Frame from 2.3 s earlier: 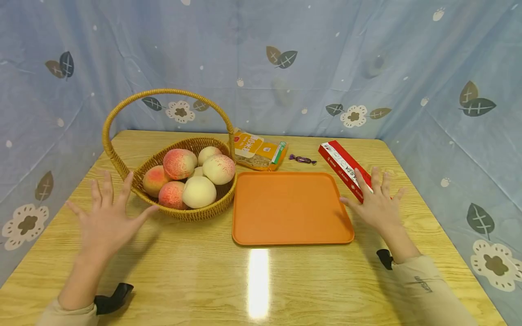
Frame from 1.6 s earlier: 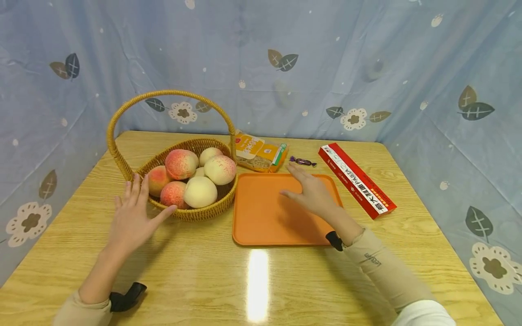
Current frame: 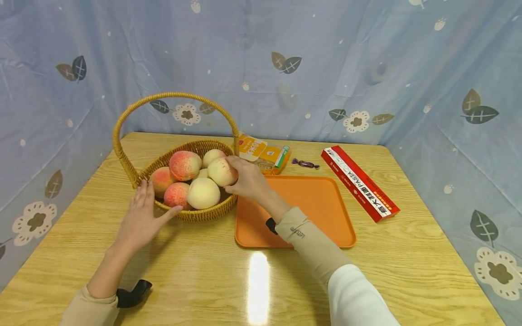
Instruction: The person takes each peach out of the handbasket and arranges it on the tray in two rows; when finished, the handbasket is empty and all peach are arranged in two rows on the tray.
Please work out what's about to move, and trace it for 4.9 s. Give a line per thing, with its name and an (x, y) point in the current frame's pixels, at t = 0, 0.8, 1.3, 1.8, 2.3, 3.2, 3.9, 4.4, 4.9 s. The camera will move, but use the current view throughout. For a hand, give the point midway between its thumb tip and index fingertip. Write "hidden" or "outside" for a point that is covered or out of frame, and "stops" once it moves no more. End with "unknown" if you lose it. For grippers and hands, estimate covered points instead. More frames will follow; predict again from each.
pale peach with pink blush: (223, 171) (232, 168) (256, 158) (261, 167) (253, 178) stops
right hand: (225, 172) (236, 168) (258, 160) (264, 168) (256, 177) (251, 173) (253, 169) (231, 171) (202, 186)

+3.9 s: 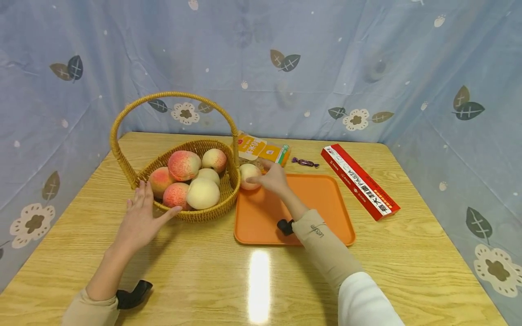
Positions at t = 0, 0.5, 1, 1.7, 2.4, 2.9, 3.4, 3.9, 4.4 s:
pale cream peach: (203, 194) (203, 194) (203, 194) (204, 193) (209, 187) (225, 172) (243, 168) (263, 166) (272, 169)
right hand: (253, 169) (230, 171) (202, 186) (202, 188) (209, 185) (228, 171) (246, 165) (266, 163) (274, 167)

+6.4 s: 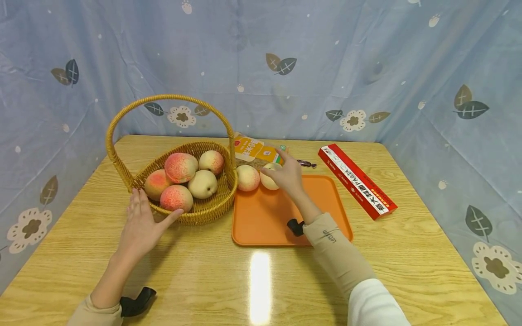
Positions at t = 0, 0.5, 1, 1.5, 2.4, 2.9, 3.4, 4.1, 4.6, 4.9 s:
red-pink peach: (181, 168) (181, 168) (181, 168) (179, 169) (186, 165) (196, 164) (228, 168) (280, 165) (298, 164) (301, 169)
right hand: (268, 157) (222, 171) (193, 168) (181, 164) (191, 164) (200, 164) (234, 168) (287, 165) (305, 164) (306, 168)

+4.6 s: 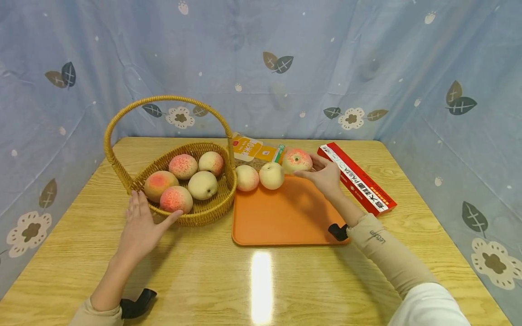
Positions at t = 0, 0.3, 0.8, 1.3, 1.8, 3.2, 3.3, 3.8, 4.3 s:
red-pink peach: (297, 163) (300, 168) (299, 172) (297, 176) stops
right hand: (303, 162) (305, 166) (304, 171) (302, 176) (301, 176) (298, 172) (298, 171) (300, 172) (293, 163)

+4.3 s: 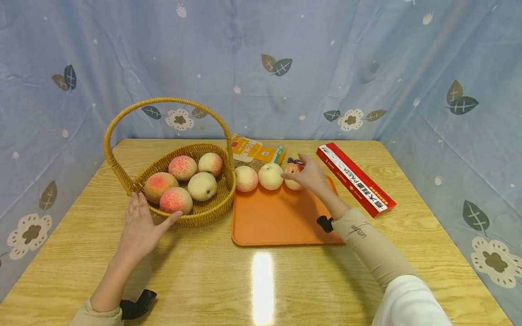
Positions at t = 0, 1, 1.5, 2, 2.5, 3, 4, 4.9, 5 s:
right hand: (292, 163) (289, 176) (300, 176) (293, 173) (300, 174) (300, 174) (296, 166) (224, 180) (217, 182)

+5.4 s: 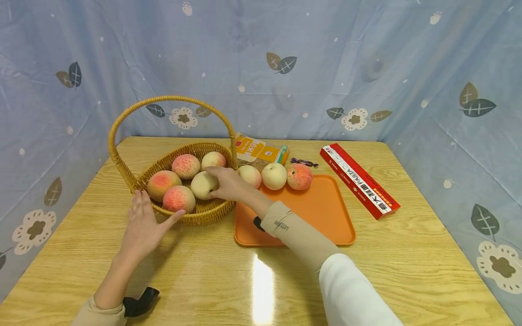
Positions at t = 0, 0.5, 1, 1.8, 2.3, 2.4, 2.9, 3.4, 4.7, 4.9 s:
pale cream peach: (205, 186) (204, 186) (207, 188) (210, 176) (225, 173) (229, 172) (255, 170) (282, 170) (331, 173) (329, 175)
right hand: (206, 183) (203, 184) (206, 189) (209, 176) (225, 172) (231, 170) (259, 168) (286, 167) (335, 170) (332, 172)

